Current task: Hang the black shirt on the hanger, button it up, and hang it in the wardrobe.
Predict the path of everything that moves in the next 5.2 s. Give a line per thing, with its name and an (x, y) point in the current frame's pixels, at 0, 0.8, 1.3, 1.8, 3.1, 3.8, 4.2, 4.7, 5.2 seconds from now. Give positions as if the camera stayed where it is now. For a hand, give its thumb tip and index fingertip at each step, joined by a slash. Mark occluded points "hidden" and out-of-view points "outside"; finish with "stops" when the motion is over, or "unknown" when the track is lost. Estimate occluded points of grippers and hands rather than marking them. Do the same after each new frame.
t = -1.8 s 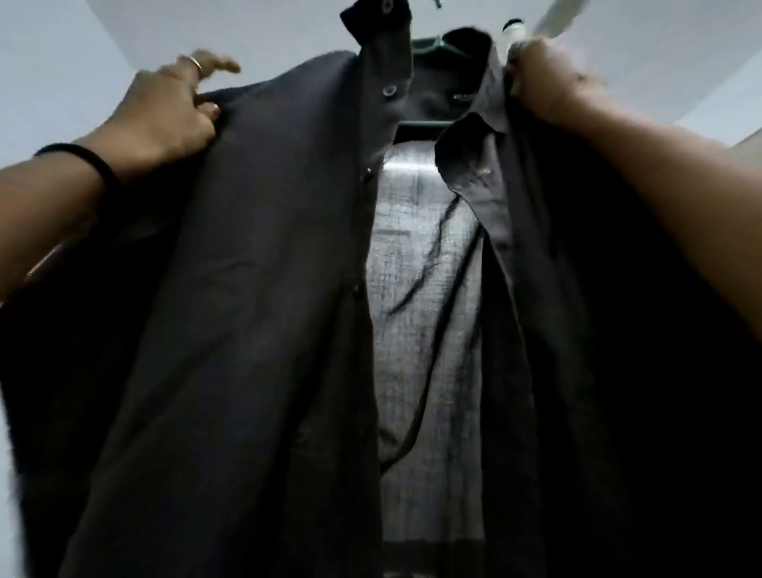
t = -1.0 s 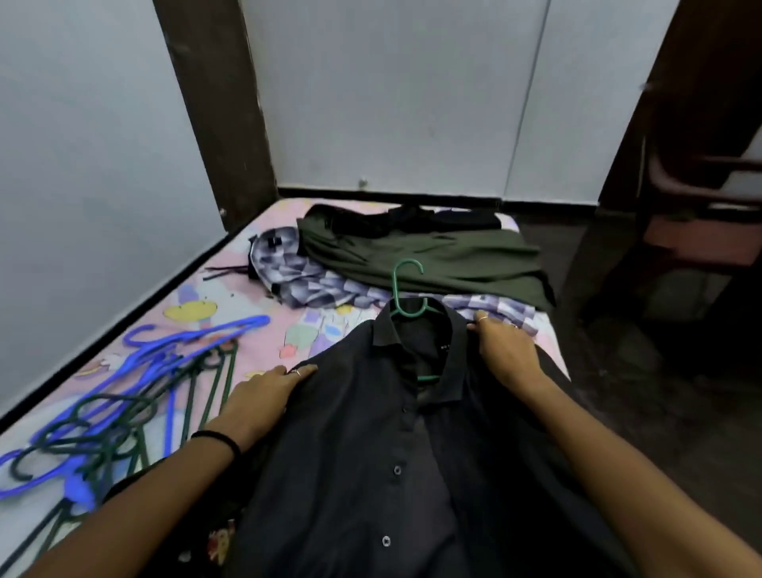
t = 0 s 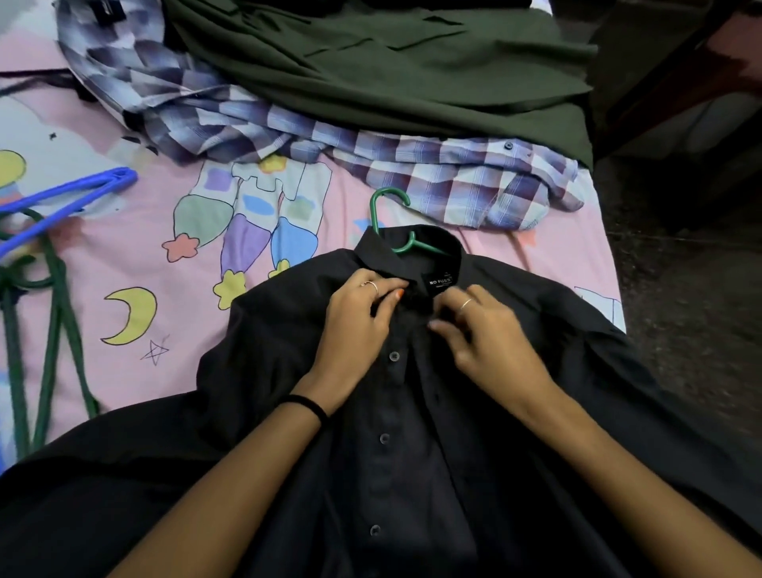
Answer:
black button-up shirt: (405, 435) (415, 422) (414, 417) (414, 415) (406, 401) stops
left hand: (396, 290)/(402, 279) (409, 297)/(402, 291) (412, 304)/(411, 299) (410, 305)/(414, 301) (409, 278)/(415, 269) (404, 287)/(413, 278) (399, 287)/(410, 279) (408, 296)/(412, 274) (403, 288)/(409, 273)
right hand: (432, 319)/(433, 307) (443, 299)/(432, 293) (443, 314)/(432, 306) (431, 314)/(426, 308) (428, 288)/(422, 281) (425, 289)/(421, 290) (415, 283)/(413, 275) (404, 284)/(409, 276) (409, 278)/(404, 270)

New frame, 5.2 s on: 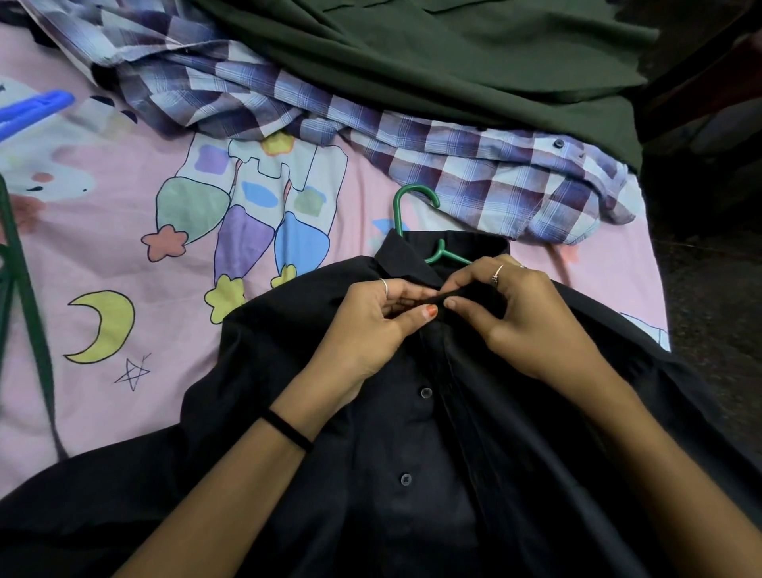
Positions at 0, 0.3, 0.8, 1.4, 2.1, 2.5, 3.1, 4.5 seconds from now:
black button-up shirt: (435, 450) (435, 450) (434, 455) (448, 474) outside outside outside outside
left hand: (435, 310)/(445, 294) (430, 311)/(439, 302) (419, 311)/(434, 307) (427, 334)/(454, 329) outside outside outside (439, 449)/(448, 456)
right hand: (445, 300)/(440, 291) (439, 297)/(451, 286) (428, 316)/(438, 295) (455, 336)/(449, 313) outside/(603, 555) outside/(606, 566) (524, 514)/(503, 485) (469, 471)/(467, 462)

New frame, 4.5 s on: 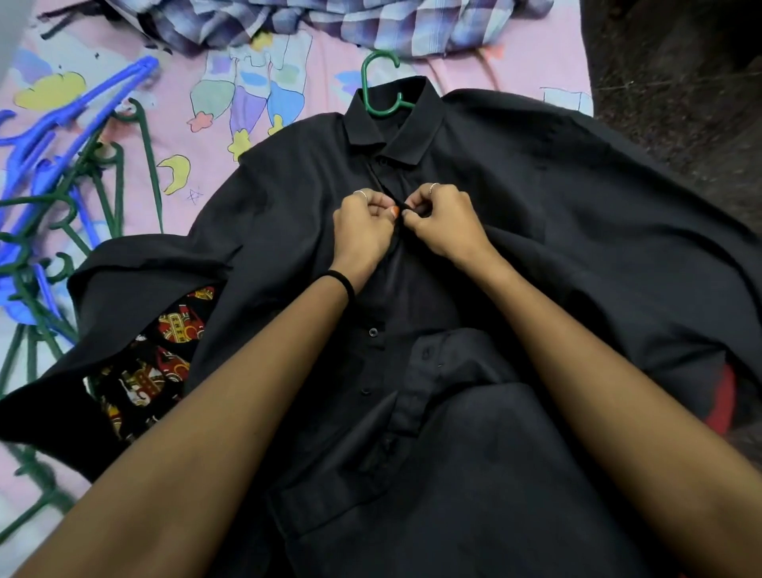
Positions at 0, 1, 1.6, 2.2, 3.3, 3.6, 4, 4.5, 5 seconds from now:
black button-up shirt: (405, 322) (401, 322) (405, 321) (409, 309) (410, 326) (413, 328) (412, 335) (407, 340) (407, 344)
left hand: (388, 208)/(391, 207) (387, 196)/(394, 193) (404, 183)/(401, 192) (399, 193)/(400, 188) (402, 268)/(395, 266) (396, 271)/(389, 275) (392, 265)/(387, 265) (386, 268)/(387, 260) (386, 267)/(391, 258)
right hand: (405, 212)/(406, 211) (410, 190)/(398, 204) (405, 193)/(403, 198) (411, 186)/(405, 185) (409, 265)/(427, 241) (429, 250)/(433, 240) (418, 259)/(421, 259) (398, 260)/(400, 258) (404, 259)/(391, 266)

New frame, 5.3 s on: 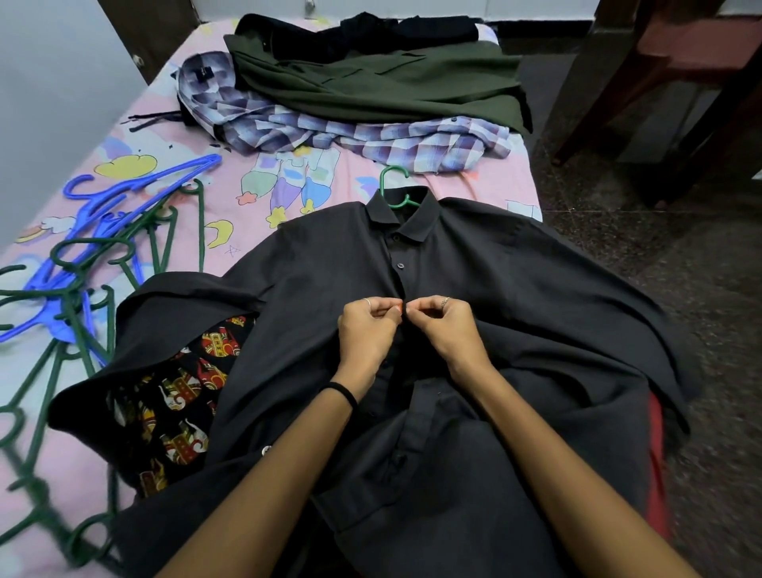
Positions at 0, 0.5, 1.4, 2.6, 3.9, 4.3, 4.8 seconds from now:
black button-up shirt: (411, 375) (416, 372) (405, 347) (413, 329) (428, 331) stops
left hand: (397, 306)/(403, 301) (407, 280)/(405, 283) (400, 214)/(392, 212) (410, 304)/(411, 294) (423, 286)/(427, 278) (422, 292)/(419, 291) (413, 291)/(427, 302)
right hand: (406, 309)/(403, 310) (414, 288)/(414, 288) (409, 319)/(432, 285) (439, 331)/(439, 312) (435, 289)/(434, 287) (438, 284)/(427, 293) (425, 295)/(425, 297)

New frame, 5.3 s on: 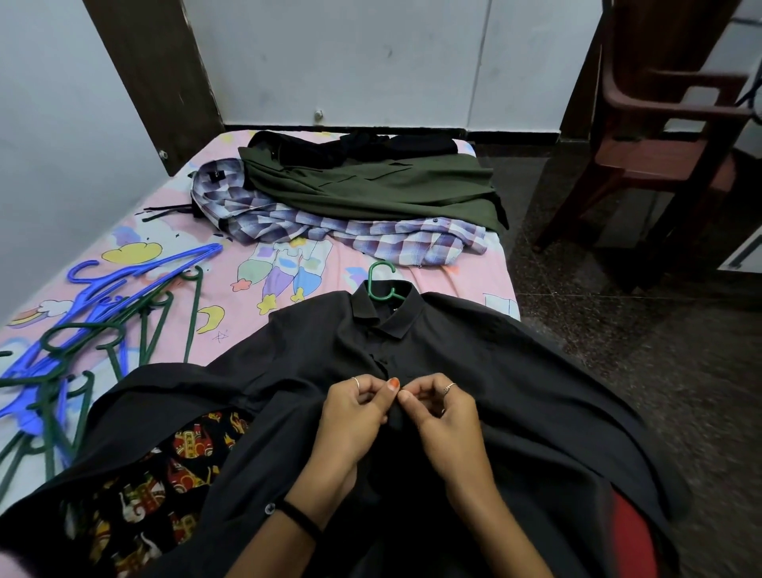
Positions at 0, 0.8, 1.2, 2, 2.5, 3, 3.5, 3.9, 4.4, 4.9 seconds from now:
black button-up shirt: (402, 431) (403, 424) (402, 427) (407, 438) (409, 447) (409, 450) (409, 454) (397, 448) (398, 475) (399, 480)
left hand: (395, 380)/(401, 399) (409, 341)/(409, 359) (413, 300)/(414, 313) (405, 369)/(418, 368) (394, 415)/(394, 404) (366, 423)/(386, 396) (348, 401)/(360, 388) (373, 335)/(379, 332) (424, 394)/(435, 392) (420, 388)/(425, 386)
right hand: (400, 394)/(403, 398) (434, 403)/(431, 382) (427, 342)/(423, 347) (434, 361)/(441, 350) (439, 365)/(436, 380) (463, 389)/(462, 385) (497, 404)/(496, 412) (456, 354)/(458, 353) (441, 388)/(452, 395) (428, 397)/(429, 401)

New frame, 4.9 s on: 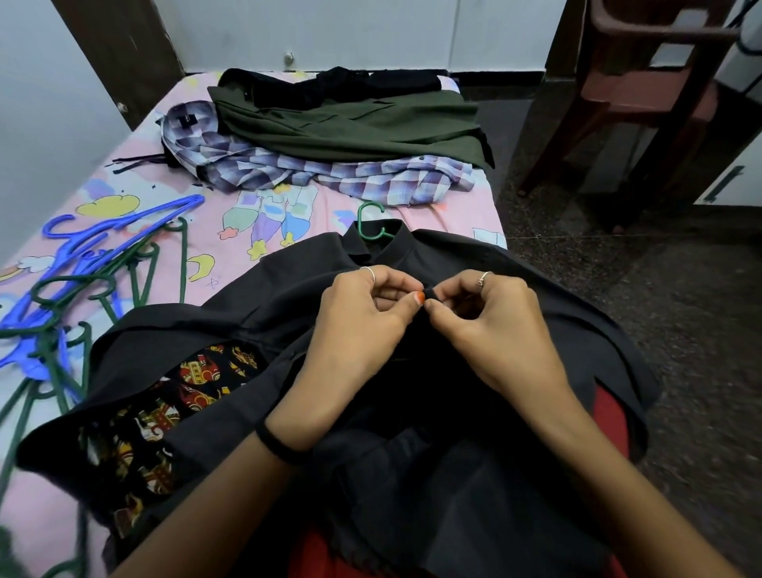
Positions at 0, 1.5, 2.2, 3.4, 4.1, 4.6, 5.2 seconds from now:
black button-up shirt: (402, 375) (399, 370) (402, 365) (403, 351) (407, 354) (408, 352) (406, 347)
left hand: (418, 296)/(423, 291) (412, 303)/(414, 316) (417, 268)/(419, 280) (402, 331)/(389, 314) (371, 323)/(394, 310) (390, 321)/(397, 315) (418, 344)/(421, 325)
right hand: (426, 301)/(427, 304) (410, 314)/(414, 313) (428, 273)/(434, 276) (437, 330)/(453, 339) (425, 350)/(436, 355) (418, 341)/(434, 351) (422, 339)/(426, 346)

